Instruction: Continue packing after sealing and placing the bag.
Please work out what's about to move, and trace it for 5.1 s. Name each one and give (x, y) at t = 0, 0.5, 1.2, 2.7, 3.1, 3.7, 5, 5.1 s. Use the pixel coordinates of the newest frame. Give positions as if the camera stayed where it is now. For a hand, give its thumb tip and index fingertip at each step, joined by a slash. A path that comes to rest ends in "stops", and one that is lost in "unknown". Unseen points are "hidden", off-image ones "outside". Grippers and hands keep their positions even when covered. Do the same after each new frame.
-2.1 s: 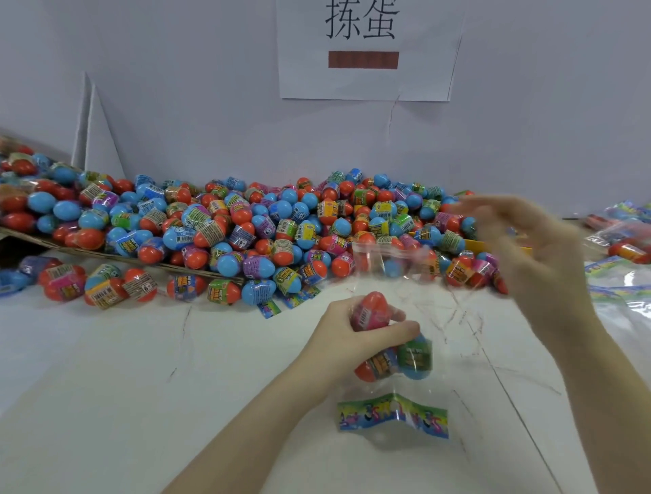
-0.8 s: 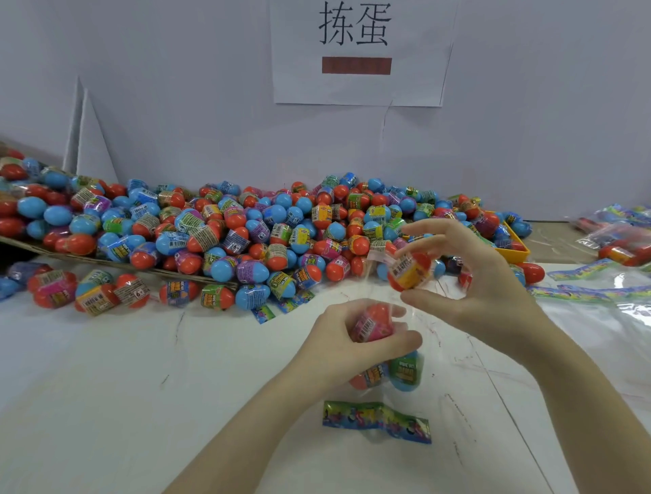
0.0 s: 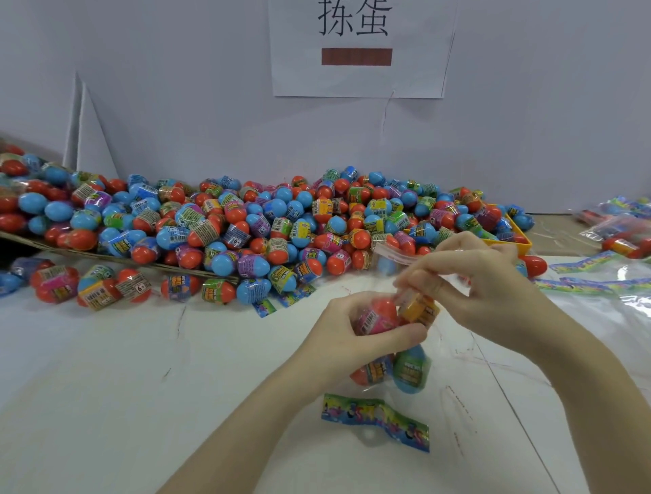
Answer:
clear bag of toy eggs with colorful header: (389, 354) (383, 346) (393, 375) (379, 379) (379, 370) (377, 347) (370, 336) (370, 335)
red toy egg with orange label: (417, 308) (410, 309) (431, 348) (405, 340) (405, 333) (389, 309) (388, 303) (386, 301)
thin adhesive backing strip: hidden hidden hidden (385, 282) (427, 265) hidden hidden hidden
left hand: (435, 335)/(431, 308) (419, 321)/(417, 300) (410, 290)/(415, 282) (381, 281)/(395, 284) (365, 271)/(371, 282) (338, 260)/(350, 269) (329, 255)/(344, 261) (327, 255)/(343, 260)
right hand: (394, 281)/(389, 293) (403, 253)/(384, 278) (396, 295)/(389, 256) (387, 263)/(397, 280) (438, 245)/(437, 254) (572, 271)/(599, 229) (421, 290)/(385, 290) (394, 297)/(376, 303)

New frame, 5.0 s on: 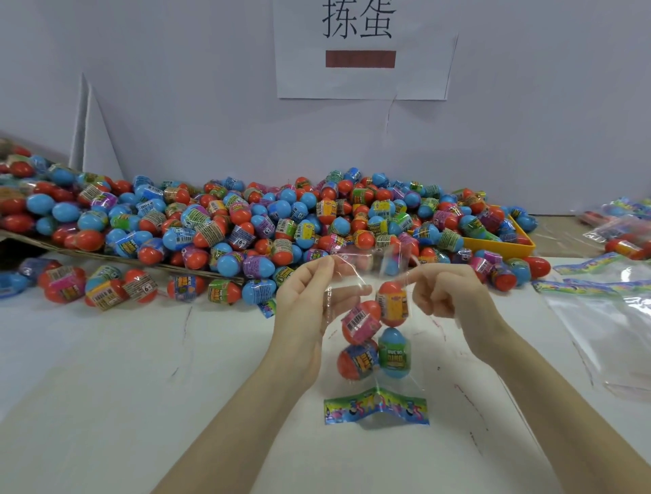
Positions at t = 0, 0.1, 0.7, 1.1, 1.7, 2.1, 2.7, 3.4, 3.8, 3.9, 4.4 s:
clear bag of toy eggs with colorful header: (375, 336) (375, 335) (369, 338) (370, 334) (363, 335) (361, 334) (357, 329) (354, 341) (352, 348) (352, 350) (345, 361)
red toy egg with orange label: (393, 304) (391, 302) (385, 305) (386, 305) (384, 306) (377, 305) (373, 301) (369, 305) (367, 310) (367, 312) (361, 322)
left hand: (334, 257)/(350, 262) (332, 256)/(348, 261) (368, 300)/(374, 296) (353, 289)/(363, 284) (343, 283)/(353, 279) (339, 287)/(347, 280) (331, 284)/(339, 277) (313, 304)/(320, 294) (315, 317)/(313, 304) (308, 310)/(313, 303) (304, 312)/(314, 306)
right hand: (426, 291)/(389, 291) (399, 298)/(381, 303) (391, 277)/(385, 282) (377, 295)/(365, 286) (399, 297)/(384, 281) (395, 294)/(382, 280) (392, 286)/(386, 283) (398, 293)/(386, 279) (390, 294)/(385, 297) (390, 296)/(387, 299) (391, 306)/(373, 306)

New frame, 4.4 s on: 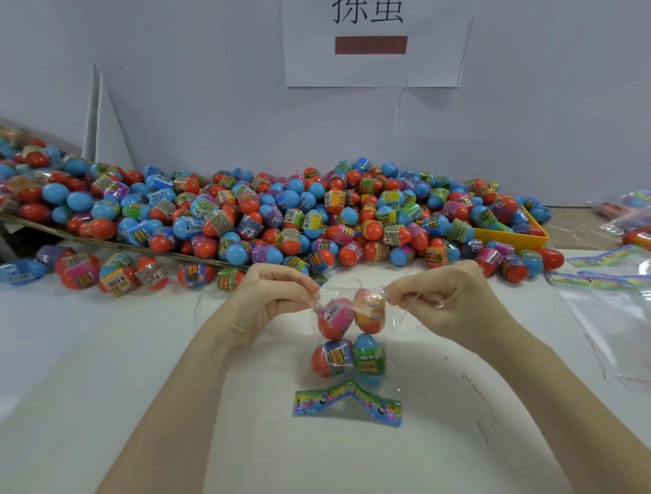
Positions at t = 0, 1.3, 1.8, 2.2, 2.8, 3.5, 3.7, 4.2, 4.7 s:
clear bag of toy eggs with colorful header: (352, 348) (357, 340) (365, 342) (364, 340) (367, 337) (368, 339) (359, 323) (339, 295) (343, 294)
red toy egg with orange label: (368, 311) (375, 303) (386, 299) (384, 298) (379, 301) (374, 297) (370, 286) (358, 260) (361, 256)
left hand: (311, 300)/(322, 294) (330, 305)/(332, 284) (344, 301)/(342, 281) (354, 298)/(362, 300) (347, 317)/(360, 303) (349, 318)/(359, 299) (344, 302)/(354, 288) (333, 267)/(328, 280) (330, 259)/(328, 278)
right hand: (398, 296)/(381, 295) (495, 211)/(468, 234) (360, 320)/(357, 279) (368, 321)/(360, 273) (390, 318)/(364, 278) (364, 324)/(369, 308) (384, 323)/(384, 323) (432, 267)/(431, 255) (395, 292)/(418, 202)

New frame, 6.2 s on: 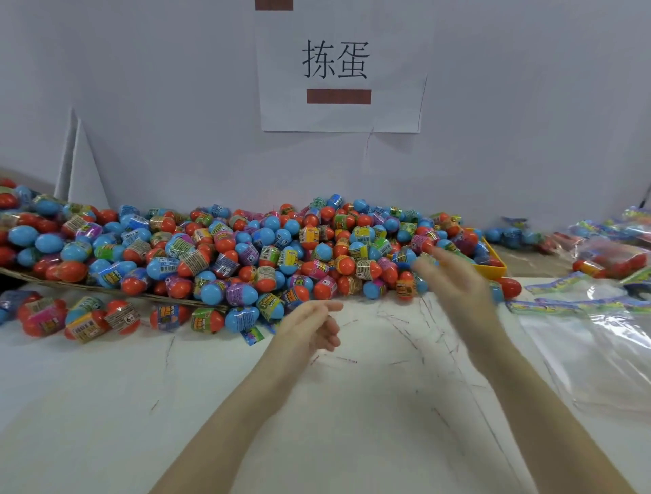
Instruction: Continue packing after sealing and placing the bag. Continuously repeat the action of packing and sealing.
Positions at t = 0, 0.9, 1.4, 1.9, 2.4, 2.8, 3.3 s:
clear plastic bag with colorful header: hidden hidden hidden (586, 346) (599, 333) (580, 231) (339, 373)
left hand: (326, 304)/(347, 312) (332, 359)/(370, 288) (288, 288)/(310, 275) (349, 311)/(342, 328) (346, 323)/(344, 333) (340, 332)/(341, 270) (348, 300)/(344, 293)
right hand: (429, 253)/(431, 243) (325, 352)/(312, 332) (407, 311)/(392, 274) (545, 355)/(590, 350) (570, 311)/(583, 320) (581, 235)/(594, 224) (369, 280)/(355, 303)

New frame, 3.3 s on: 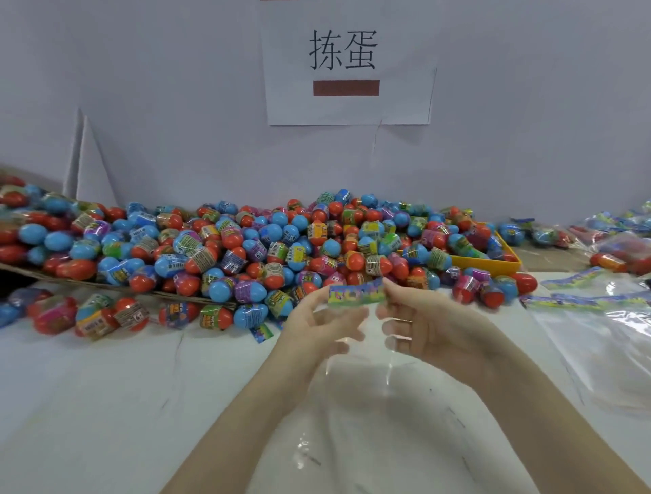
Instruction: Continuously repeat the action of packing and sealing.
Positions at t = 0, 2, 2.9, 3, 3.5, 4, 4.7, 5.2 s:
clear plastic bag with colorful header: (351, 372) (337, 362) (345, 347) (353, 321) (358, 277) (365, 335) (356, 362) (371, 393)
left hand: (359, 297)/(354, 290) (319, 287)/(321, 285) (312, 285)/(311, 282) (302, 282)/(303, 280) (275, 259)/(245, 249) (363, 302)/(366, 315) (356, 308)/(343, 314) (366, 326)/(375, 335)
right hand: (381, 277)/(367, 300) (481, 293)/(517, 279) (542, 218)/(524, 223) (502, 211)/(448, 235) (376, 320)/(378, 308) (409, 309)/(394, 308) (373, 297)/(383, 257) (366, 321)/(365, 323)

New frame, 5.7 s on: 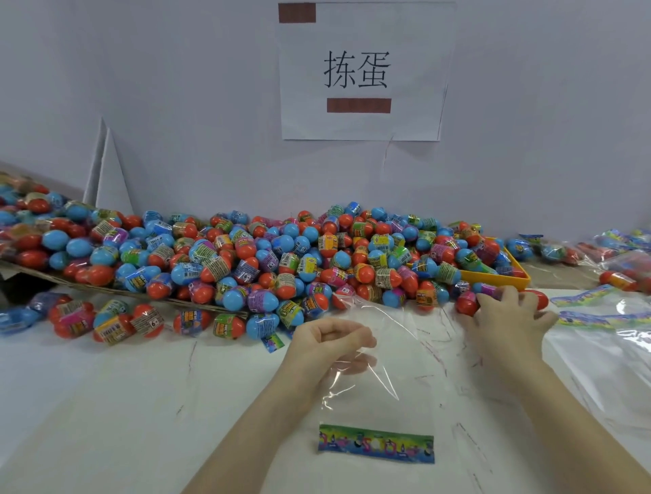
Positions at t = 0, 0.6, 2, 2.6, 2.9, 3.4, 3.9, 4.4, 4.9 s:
clear plastic bag with colorful header: (378, 382) (376, 416) (393, 377) (426, 400) (417, 393) (401, 402) (394, 404) (394, 398) (391, 388)
red toy egg with pink label: (469, 301) (402, 297) (390, 310) (386, 339) (379, 336) (368, 380) (368, 382) (364, 380) (371, 384)
red toy egg with blue label: (315, 304) (315, 304) (315, 304) (315, 304) (315, 304) (315, 304) (315, 302) (376, 239) (425, 278)
left hand: (370, 333)/(369, 334) (388, 342)/(393, 326) (395, 334)/(392, 315) (401, 337)/(411, 335) (387, 326)/(398, 330) (381, 323)/(392, 329) (372, 321)/(375, 331) (381, 319)/(382, 325) (401, 357)/(391, 322)
right hand: (459, 304)/(477, 297) (395, 287)/(392, 309) (391, 300)/(385, 297) (385, 313)/(371, 312) (383, 346)/(374, 314) (372, 347)/(366, 334) (316, 289)/(305, 281) (385, 246)/(376, 232) (413, 289)/(410, 244)

